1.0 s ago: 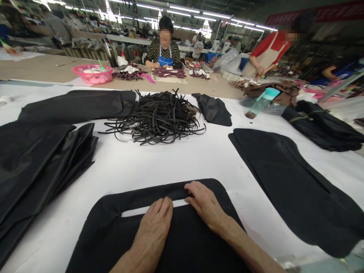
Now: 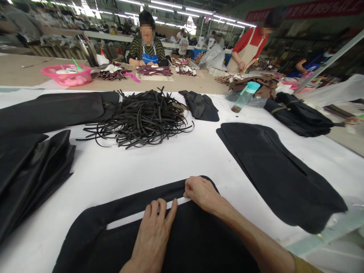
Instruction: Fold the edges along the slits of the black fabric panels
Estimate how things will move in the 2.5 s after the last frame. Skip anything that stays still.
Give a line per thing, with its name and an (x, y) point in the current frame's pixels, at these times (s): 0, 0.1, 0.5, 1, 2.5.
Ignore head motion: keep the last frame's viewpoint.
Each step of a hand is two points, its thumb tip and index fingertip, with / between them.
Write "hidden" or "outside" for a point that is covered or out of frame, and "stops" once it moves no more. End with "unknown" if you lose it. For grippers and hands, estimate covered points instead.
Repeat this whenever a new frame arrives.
black fabric panel with slit: (156, 239) (157, 239) (156, 237) (155, 237) (148, 248)
left hand: (161, 219)/(175, 200) (162, 218)/(176, 199) (166, 215)/(178, 198) (166, 209)/(186, 195) (113, 257)/(119, 236)
right hand: (190, 192)/(189, 197) (189, 193)/(189, 197) (192, 193)/(190, 191) (195, 189)/(198, 191) (114, 219)/(113, 225)

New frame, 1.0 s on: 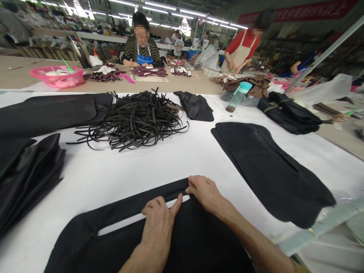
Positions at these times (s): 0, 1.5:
black fabric panel with slit: (149, 241) (141, 253)
left hand: (160, 211)/(181, 196) (103, 265)/(111, 242)
right hand: (189, 189)/(192, 192) (106, 224)/(105, 231)

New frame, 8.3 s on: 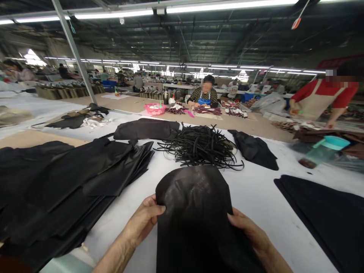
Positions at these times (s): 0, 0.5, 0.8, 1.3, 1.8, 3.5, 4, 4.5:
black fabric panel with slit: (196, 227) (198, 229) (197, 233) (201, 244) (201, 237) hidden hidden outside
left hand: (167, 209)/(172, 193) (176, 217)/(182, 198) (182, 197)/(184, 201) (191, 198)/(197, 208) (167, 191)/(167, 200) unknown
right hand: (226, 217)/(214, 206) (221, 209)/(210, 201) (215, 207)/(211, 207) (187, 205)/(189, 215) (234, 197)/(233, 211) unknown

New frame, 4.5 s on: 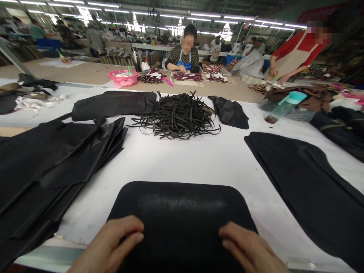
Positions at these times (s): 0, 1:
left hand: (140, 234)/(144, 234) (164, 189)/(162, 189)
right hand: (226, 240)/(219, 239) (190, 181)/(192, 186)

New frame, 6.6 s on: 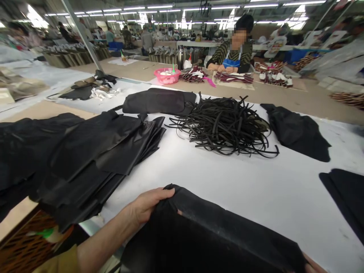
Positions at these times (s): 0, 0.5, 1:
black fabric panel with slit: (210, 246) (215, 250) (214, 257)
left hand: (177, 192)/(181, 200) (180, 192)/(185, 203) (174, 198)/(174, 200)

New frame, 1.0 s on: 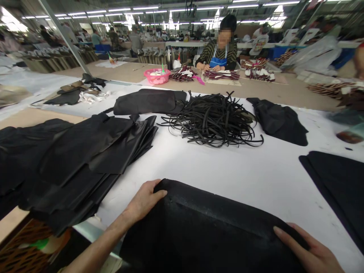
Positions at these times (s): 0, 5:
left hand: (167, 190)/(168, 193) (178, 200)/(166, 211)
right hand: (276, 224)/(277, 224) (269, 236)/(278, 253)

